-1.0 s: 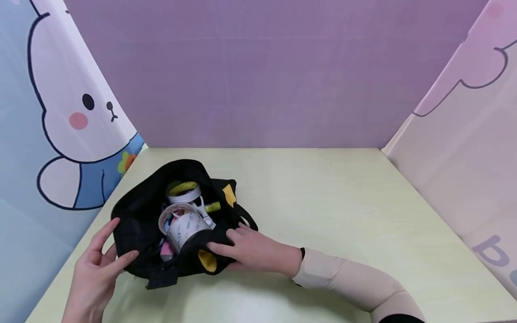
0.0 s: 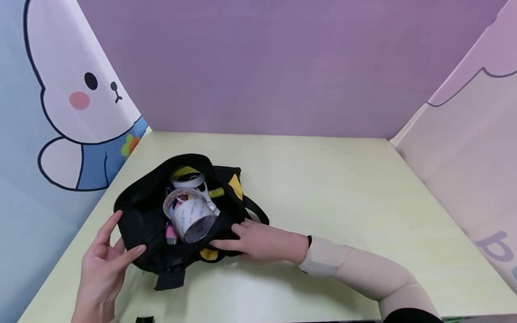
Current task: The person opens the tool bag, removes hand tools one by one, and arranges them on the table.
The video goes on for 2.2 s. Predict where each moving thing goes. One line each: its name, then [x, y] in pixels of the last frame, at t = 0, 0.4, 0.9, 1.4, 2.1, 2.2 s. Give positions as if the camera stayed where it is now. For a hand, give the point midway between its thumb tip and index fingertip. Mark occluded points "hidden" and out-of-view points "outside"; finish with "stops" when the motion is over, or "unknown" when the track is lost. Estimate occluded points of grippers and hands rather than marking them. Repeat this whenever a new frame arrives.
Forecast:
right hand: [225, 253] [223, 244] [219, 233] [210, 216] [170, 167] [167, 170]

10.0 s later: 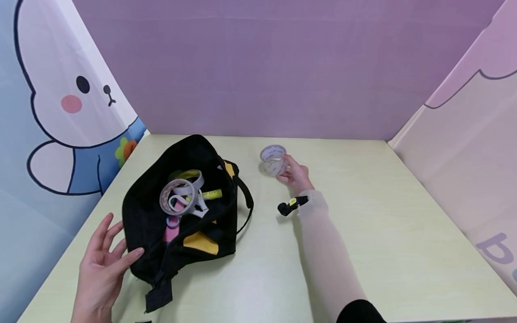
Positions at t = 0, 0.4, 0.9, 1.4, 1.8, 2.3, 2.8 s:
right hand: [284, 159] [286, 162] [288, 164] [290, 160] [289, 156] [274, 139] [246, 128]

